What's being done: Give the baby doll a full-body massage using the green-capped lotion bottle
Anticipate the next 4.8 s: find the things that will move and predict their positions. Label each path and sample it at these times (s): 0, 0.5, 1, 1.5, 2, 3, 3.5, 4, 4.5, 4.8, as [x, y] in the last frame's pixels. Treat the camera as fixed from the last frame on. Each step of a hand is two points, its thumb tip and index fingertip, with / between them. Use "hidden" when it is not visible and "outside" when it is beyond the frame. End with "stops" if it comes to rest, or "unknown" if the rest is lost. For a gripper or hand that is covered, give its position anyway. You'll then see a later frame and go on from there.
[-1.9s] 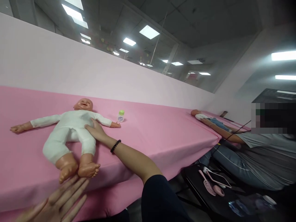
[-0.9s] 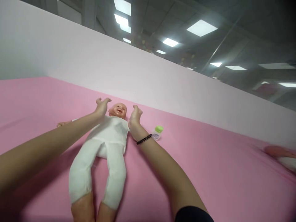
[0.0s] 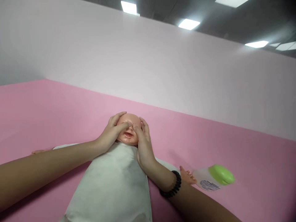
right hand: [134, 123]/[139, 118] [138, 126]/[139, 119] [138, 126]/[139, 119] [136, 125]/[138, 119] [136, 126]/[139, 120] [136, 126]/[139, 119] [137, 125]/[139, 119] [128, 140]/[139, 116] [129, 142]/[138, 116] [129, 144]/[139, 116]

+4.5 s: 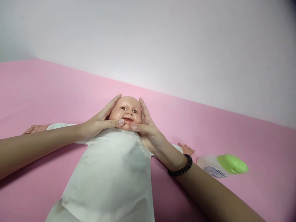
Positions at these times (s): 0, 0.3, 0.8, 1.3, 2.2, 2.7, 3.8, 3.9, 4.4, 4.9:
green-capped lotion bottle: [222, 166] [222, 166] [222, 166] [222, 166] [222, 166] [222, 166] [222, 166] [197, 160] [172, 156] [175, 149]
left hand: [126, 119]/[121, 95] [127, 126]/[121, 95] [126, 125]/[122, 95] [125, 124]/[122, 95] [126, 124]/[122, 95] [126, 124]/[122, 95] [155, 124]/[150, 74] [193, 133]/[175, 95] [161, 119]/[167, 127] [158, 122]/[176, 130]
right hand: [130, 127]/[141, 99] [130, 129]/[142, 99] [130, 128]/[141, 99] [131, 129]/[141, 99] [129, 126]/[141, 99] [130, 127]/[140, 99] [202, 155]/[200, 143] [189, 149]/[186, 135] [170, 140]/[161, 121] [160, 198]/[187, 148]

